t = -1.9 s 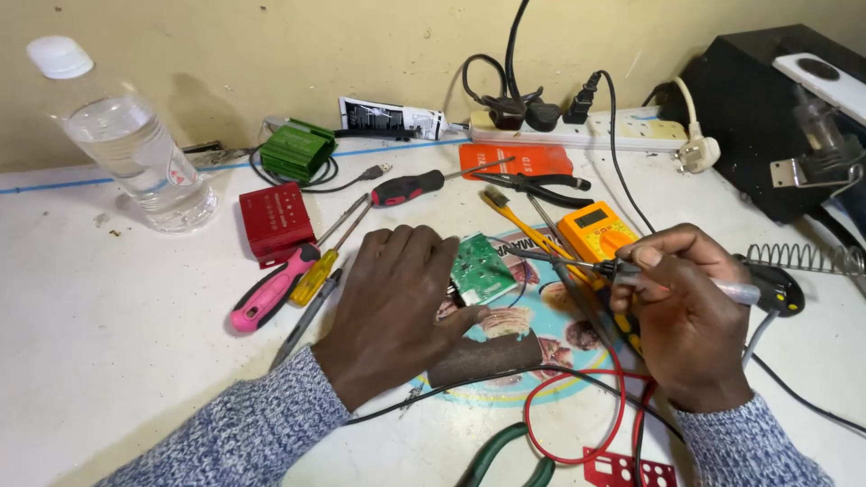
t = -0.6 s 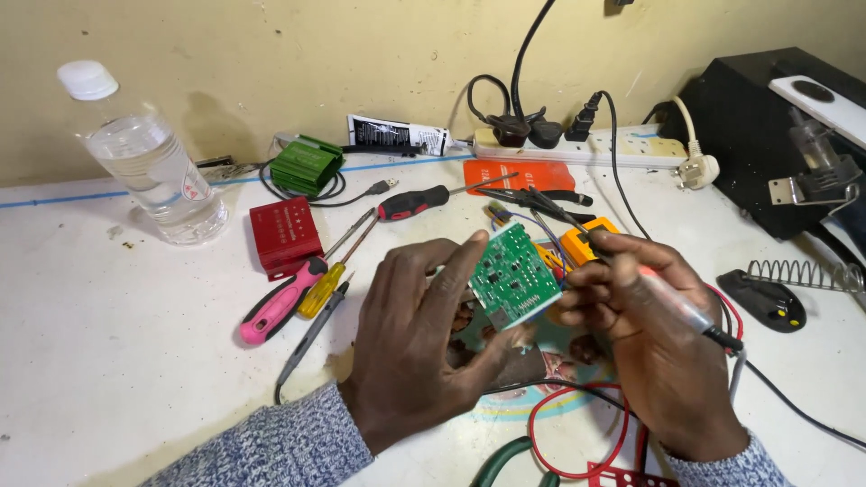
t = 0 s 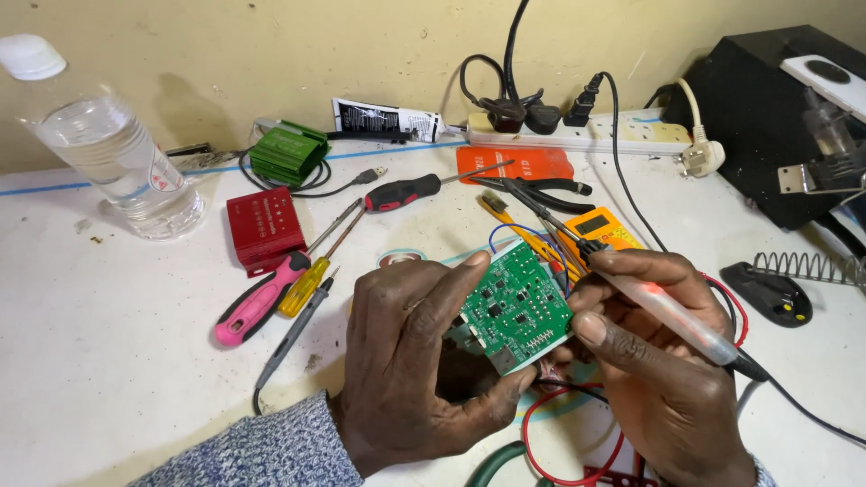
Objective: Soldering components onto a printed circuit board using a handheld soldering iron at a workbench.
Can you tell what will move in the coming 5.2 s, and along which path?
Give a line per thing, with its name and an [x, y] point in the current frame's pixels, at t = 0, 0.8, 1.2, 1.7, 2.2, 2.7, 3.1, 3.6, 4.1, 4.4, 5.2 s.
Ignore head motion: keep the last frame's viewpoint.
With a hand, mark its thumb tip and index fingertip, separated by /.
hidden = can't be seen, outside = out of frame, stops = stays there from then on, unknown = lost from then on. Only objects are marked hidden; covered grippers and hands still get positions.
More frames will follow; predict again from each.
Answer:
green circuit board: [514, 307] [517, 313] [515, 315] [519, 327] [507, 350] [505, 353] [512, 353] [497, 298] [465, 283] [453, 300] [450, 298]
soldering iron with translucent handle: [625, 277] [625, 282] [623, 282] [606, 282] [608, 285] [607, 287] [610, 287] [664, 274] [657, 295] [652, 303] [604, 325]
left hand: [526, 363]/[475, 266] [531, 375]/[476, 267] [538, 380]/[477, 266] [498, 336]/[492, 358] [484, 295]/[474, 346] [480, 286]/[478, 353] [498, 288]/[516, 341] [468, 269]/[462, 316] [470, 306]/[456, 256] [439, 351]/[450, 285] [440, 342]/[439, 262]
right hand: [592, 329]/[602, 263] [595, 336]/[609, 268] [596, 337]/[606, 269] [569, 310]/[580, 274] [566, 321]/[577, 274] [566, 320]/[577, 272] [574, 317]/[582, 269] [660, 254]/[632, 219] [637, 277]/[633, 277] [644, 288]/[629, 282] [591, 316]/[586, 308]

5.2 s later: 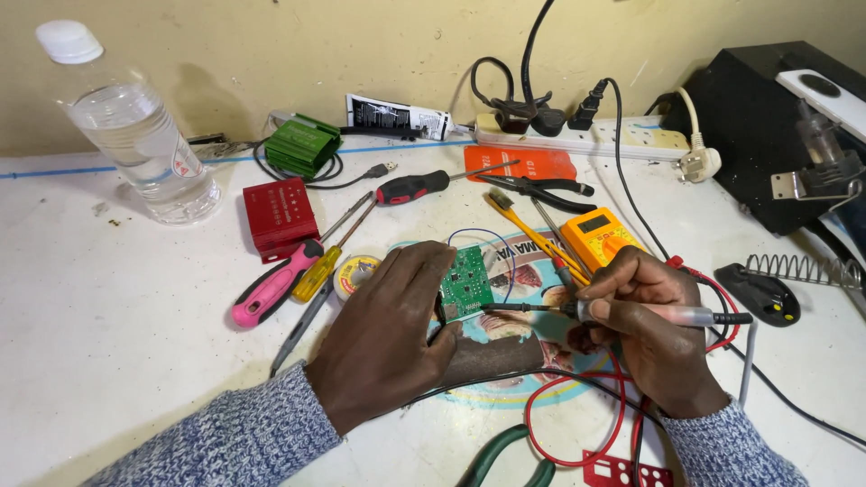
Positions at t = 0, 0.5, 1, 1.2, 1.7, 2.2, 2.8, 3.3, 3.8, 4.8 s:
green circuit board: [464, 284] [464, 285] [465, 283] [478, 256] [479, 289] [480, 283] [480, 279] [476, 275] [474, 275] [479, 296]
soldering iron with translucent handle: [609, 313] [605, 312] [605, 310] [646, 294] [694, 274] [685, 277] [663, 290] [643, 308] [637, 310] [687, 280]
left hand: [453, 326]/[455, 249] [454, 325]/[454, 250] [460, 325]/[456, 249] [477, 304]/[463, 219] [472, 339]/[479, 275] [463, 329]/[475, 257] [469, 329]/[468, 253] [464, 323]/[466, 250] [466, 324]/[465, 248] [479, 341]/[474, 273]
right hand: [597, 304]/[592, 297] [587, 302]/[590, 301] [585, 298]/[595, 302] [654, 283]/[647, 284] [713, 268]/[694, 260] [701, 271]/[684, 263] [669, 273]/[665, 273] [638, 301]/[631, 288] [627, 301]/[624, 293] [698, 272]/[692, 267]

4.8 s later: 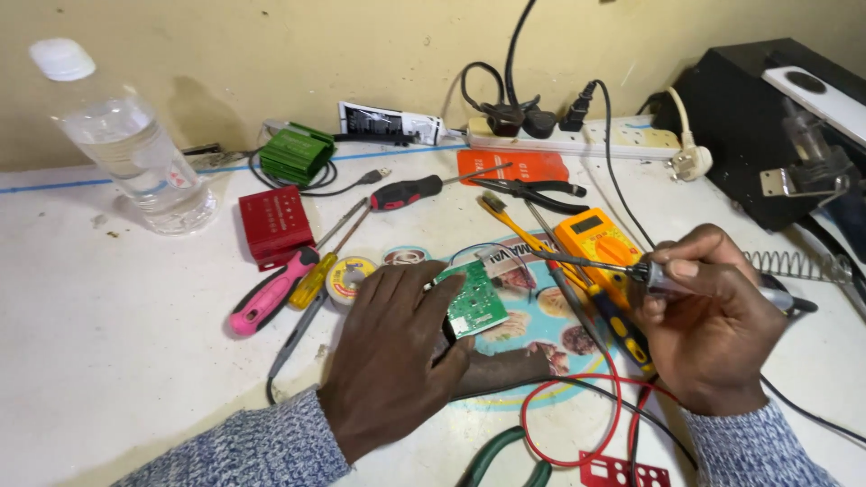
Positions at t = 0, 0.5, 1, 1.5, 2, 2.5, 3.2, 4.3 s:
green circuit board: [470, 299] [481, 273] [483, 277] [483, 280] [502, 275] [501, 297] [511, 310] [531, 335]
soldering iron with translucent handle: [673, 279] [675, 278] [672, 278] [669, 277] [676, 275] [690, 271] [720, 259] [699, 263]
left hand: [470, 343]/[464, 277] [481, 320]/[464, 252] [482, 329]/[461, 256] [491, 331]/[459, 264] [494, 333]/[482, 256] [460, 281]/[512, 301] [467, 291]/[515, 317] [484, 309]/[530, 361]
right hand: [683, 271]/[677, 267] [689, 269]/[679, 270] [686, 271]/[672, 271] [684, 269]/[672, 272] [696, 267]/[682, 265] [720, 263]/[709, 278] [754, 249]/[722, 260] [734, 252]/[712, 262]

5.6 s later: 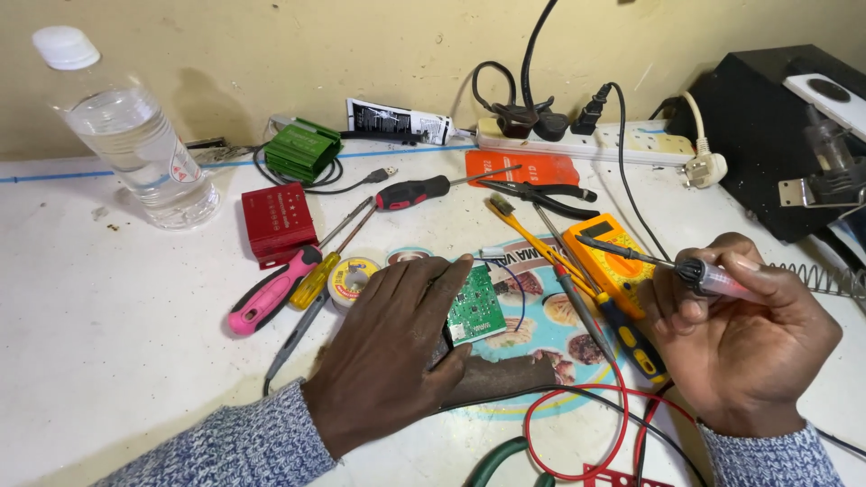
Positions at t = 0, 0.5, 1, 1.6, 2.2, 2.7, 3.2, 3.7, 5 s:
green circuit board: [471, 304] [471, 294] [484, 281] [477, 306] [505, 302] [513, 321] [517, 323] [512, 327] [515, 336]
soldering iron with translucent handle: [704, 276] [691, 279] [651, 279] [571, 301] [596, 279] [582, 296] [591, 296] [594, 300] [602, 298]
left hand: [467, 347]/[469, 260] [449, 337]/[470, 255] [481, 333]/[465, 252] [447, 271]/[468, 316] [493, 326]/[489, 292] [489, 336]/[502, 294] [486, 328]/[498, 284] [480, 331]/[493, 278] [486, 350]/[489, 299]
right hand: [740, 267]/[730, 277] [724, 267]/[704, 270] [633, 264]/[615, 246] [520, 316]/[533, 270] [541, 314]/[576, 248] [528, 324]/[560, 260] [555, 327]/[570, 259] [551, 333]/[568, 261] [567, 327]/[575, 262]

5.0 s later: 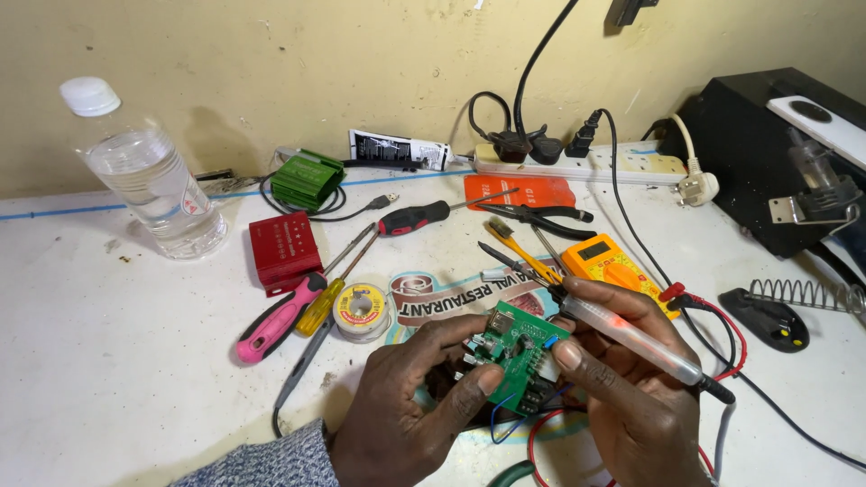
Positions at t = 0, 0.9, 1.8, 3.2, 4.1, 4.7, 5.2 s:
green circuit board: [517, 357] [519, 358] [466, 317] [466, 317] [464, 319] [488, 306] [486, 306]
soldering iron with translucent handle: [599, 318] [602, 318] [655, 288] [555, 340] [549, 309] [590, 302] [594, 299]
solder wire spool with yellow label: [360, 310] [360, 310] hidden [446, 382] [411, 336] [415, 363] [413, 363]
left hand: [489, 372]/[490, 321] [493, 378]/[490, 324] [421, 320]/[420, 267] [492, 374]/[485, 365] [451, 334]/[440, 295] [470, 344]/[461, 328] [464, 340]/[455, 331]
right hand: [567, 347]/[573, 284] [571, 349]/[577, 284] [641, 279]/[625, 250] [521, 374]/[525, 324] [482, 364]/[513, 266] [513, 358]/[570, 279] [516, 372]/[578, 278]

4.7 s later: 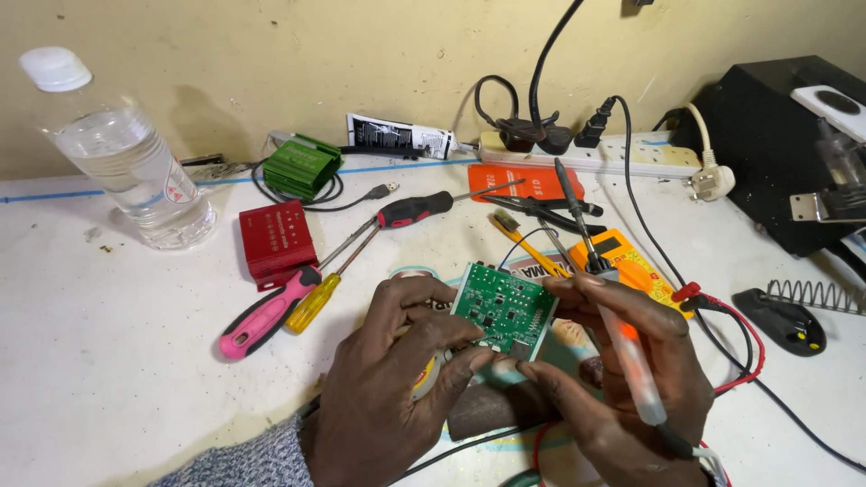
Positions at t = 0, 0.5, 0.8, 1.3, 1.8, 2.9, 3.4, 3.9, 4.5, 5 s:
green circuit board: [503, 313] [503, 314] [499, 315] [487, 318] [482, 330] stops
soldering iron with translucent handle: [613, 308] [619, 305] [619, 306] [567, 307] [589, 322] [642, 307] [635, 313] stops
solder wire spool with yellow label: [421, 372] [418, 371] [408, 372] [402, 332] [454, 328] hidden hidden hidden hidden hidden
left hand: [481, 352]/[471, 334] [475, 348]/[464, 337] [474, 358]/[464, 347] [451, 314]/[447, 315] [507, 315]/[502, 328] [488, 324]/[481, 330] stops
right hand: [527, 367]/[592, 282] [530, 382]/[600, 282] [528, 386]/[603, 285] [503, 367]/[534, 278] [533, 340]/[555, 297] [654, 287]/[636, 304] [639, 295]/[630, 307] [632, 291]/[639, 310] [633, 293]/[634, 308] [636, 298]/[624, 312]

